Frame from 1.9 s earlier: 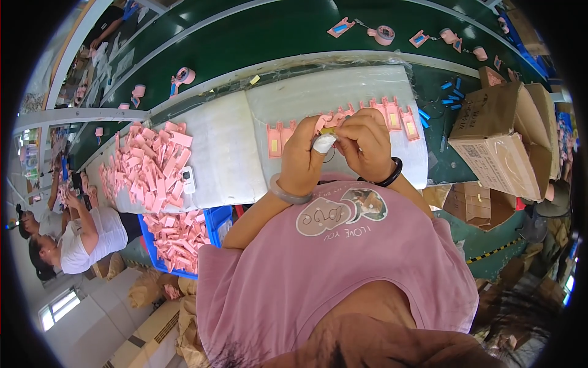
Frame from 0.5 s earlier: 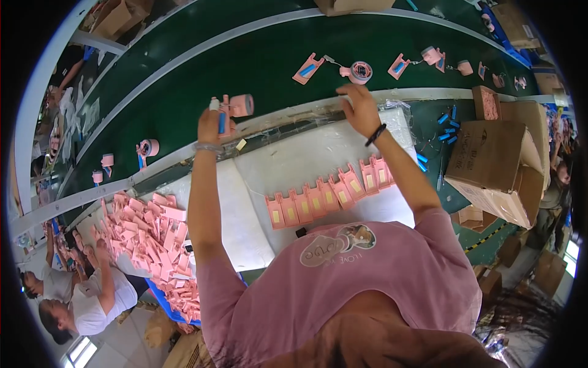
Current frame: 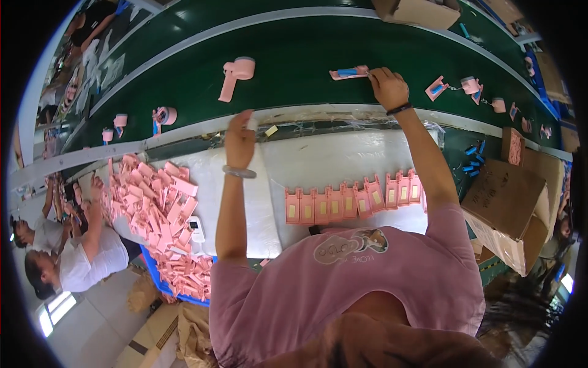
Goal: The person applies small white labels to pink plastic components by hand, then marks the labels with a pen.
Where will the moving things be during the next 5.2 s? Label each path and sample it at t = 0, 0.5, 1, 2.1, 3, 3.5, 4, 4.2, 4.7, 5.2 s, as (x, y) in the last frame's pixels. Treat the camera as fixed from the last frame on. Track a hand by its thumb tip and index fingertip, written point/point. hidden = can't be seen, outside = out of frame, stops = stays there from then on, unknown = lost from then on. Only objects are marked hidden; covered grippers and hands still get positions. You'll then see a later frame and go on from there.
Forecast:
pink mini fan assembly with blue battery: (366, 74) (350, 208) (369, 282) (376, 337) (382, 365) outside outside (393, 314) (264, 89) (256, 304)
pink mini fan assembly with blue battery: (454, 86) (454, 86) (454, 86) (454, 86) (454, 86) (454, 86) (454, 86) (454, 86) (393, 73) (379, 108)
left hand: (252, 125)/(250, 111) (332, 182)/(342, 162) (356, 247)/(364, 225) (336, 246)/(359, 219) (342, 250)/(367, 225) (358, 253)/(367, 233) (347, 219)/(354, 207) (319, 147)/(328, 140) (240, 77)/(236, 77) (293, 138)/(293, 123)
right hand: (373, 77)/(374, 75) (370, 174)/(372, 170) (370, 224)/(369, 225) (366, 237)/(367, 241) (367, 237)/(366, 242) (365, 240)/(367, 245) (363, 223)/(363, 222) (382, 179)/(383, 169) (396, 86)/(393, 72) (384, 112)/(382, 105)

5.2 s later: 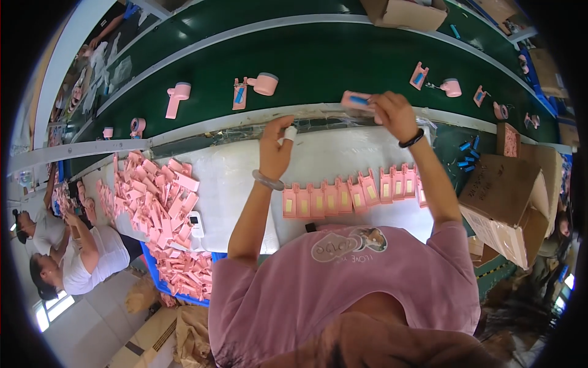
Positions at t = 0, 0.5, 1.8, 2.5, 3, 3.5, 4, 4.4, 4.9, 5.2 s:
pink mini fan assembly with blue battery: (370, 104) (347, 224) (361, 269) (361, 273) (362, 274) (363, 274) (365, 283) stops
left hand: (290, 133)/(290, 119) (337, 189)/(350, 183) (345, 234)/(357, 210) (352, 235)/(358, 214) (355, 233)/(360, 216) (353, 234)/(358, 213) (354, 240)/(363, 222) (353, 244)/(365, 226) stops
right hand: (376, 107)/(373, 101) (358, 183)/(355, 175) (366, 228)/(366, 232) (364, 228)/(365, 231) (361, 234)/(363, 235) (362, 238)/(362, 238) (363, 245)/(362, 247) (365, 251)/(365, 255) stops

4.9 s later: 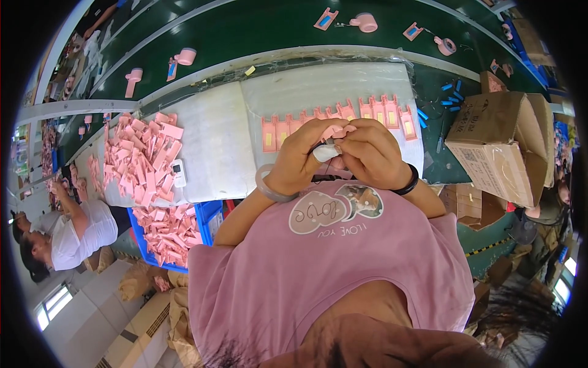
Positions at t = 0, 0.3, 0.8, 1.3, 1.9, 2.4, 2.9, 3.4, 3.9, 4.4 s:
pink mini fan assembly with blue battery: (336, 142) (336, 143) (329, 131) (279, 50) (208, 32) stops
pink mini fan assembly with blue battery: (346, 21) (346, 21) (346, 21) (346, 21) (290, 1) (253, 67) (291, 115) (330, 137) (347, 126) (340, 119)
left hand: (327, 145)/(342, 122) (327, 147)/(342, 125) (327, 136)/(333, 121) (272, 51)/(282, 51) (230, 49)/(225, 38) (292, 84)/(312, 86) (310, 126)/(318, 119) (304, 116)/(301, 99) (316, 122)/(322, 101) (309, 146)/(327, 108)
right hand: (344, 148)/(341, 142) (344, 149)/(341, 144) (338, 144)/(336, 136) (330, 53)/(328, 41) (325, 33)/(325, 30) (317, 80)/(313, 77) (329, 100)/(326, 90) (337, 119)/(339, 111) (339, 121)/(342, 116) (336, 131)/(336, 125)

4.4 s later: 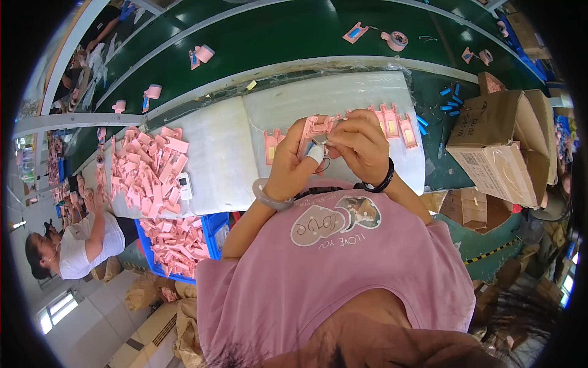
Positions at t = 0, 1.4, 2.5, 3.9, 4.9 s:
pink mini fan assembly with blue battery: (321, 137) (316, 134) (240, 31) (188, 50) (188, 50)
pink mini fan assembly with blue battery: (377, 37) (377, 37) (347, 43) (317, 133) (322, 136)
left hand: (308, 159)/(324, 121) (318, 140)/(323, 124) (254, 53)/(245, 40) (309, 123)/(316, 118) (316, 152)/(323, 122)
right hand: (334, 143)/(332, 137) (328, 144)/(328, 138) (347, 36)/(345, 33) (340, 129)/(337, 120) (335, 142)/(334, 134)

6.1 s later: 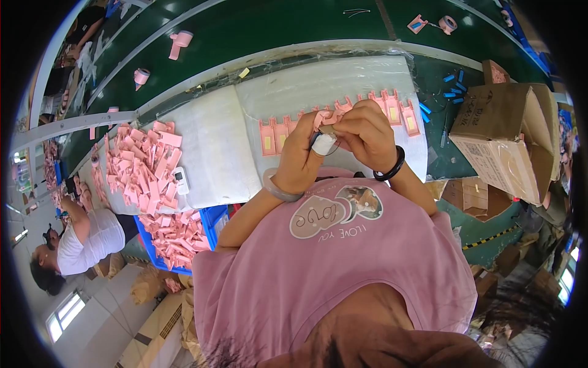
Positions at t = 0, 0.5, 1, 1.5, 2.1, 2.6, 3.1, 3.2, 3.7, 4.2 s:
pink mini fan assembly with blue battery: (328, 127) (310, 130) (284, 69) (222, 26) stops
pink mini fan assembly with blue battery: (432, 25) (432, 25) (432, 25) (432, 25) (432, 25) (409, 16) (369, 111) (350, 138) (301, 169) (285, 164)
left hand: (328, 136)/(327, 115) (310, 124)/(319, 112) (276, 48)/(288, 52) (233, 62)/(229, 55) (285, 124)/(295, 115) (296, 124)/(309, 112) (305, 105)/(318, 99) (302, 112)/(322, 111) (297, 138)/(311, 131) (299, 152)/(306, 132)
right hand: (339, 133)/(337, 125) (326, 131)/(326, 126) (339, 132)/(337, 122) (331, 146)/(330, 141) (393, 40)/(394, 32) (409, 23)/(405, 17) (346, 103)/(338, 93) (331, 119)/(323, 110) (322, 145)/(319, 132) (316, 156)/(314, 150)

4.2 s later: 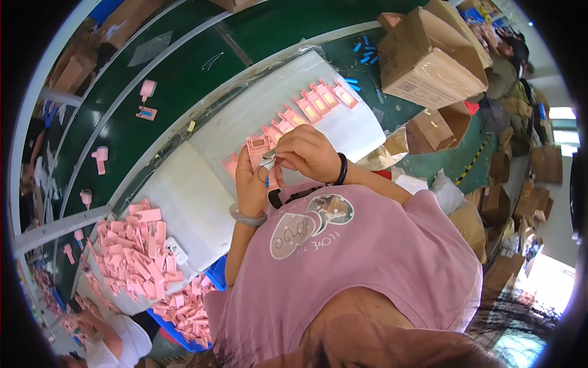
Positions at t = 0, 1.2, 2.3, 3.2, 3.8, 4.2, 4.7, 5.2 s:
pink mini fan assembly with blue battery: (263, 158) (334, 136) (296, 115) (173, 96) (141, 135) stops
pink plastic handle shell: hidden hidden hidden hidden (161, 226) (158, 228) (212, 181) (228, 176)
left hand: (268, 160)/(266, 143) (313, 158)/(296, 133) (295, 142)/(295, 128) (179, 99)/(180, 99) (158, 203)/(145, 211) (156, 212)/(144, 215) (224, 193)/(214, 182) (238, 190)/(223, 175)
right hand: (284, 154)/(279, 149) (315, 149)/(315, 139) (306, 141)/(303, 133) (300, 144)/(290, 138) (310, 160)/(301, 156) (309, 166)/(300, 162) stops

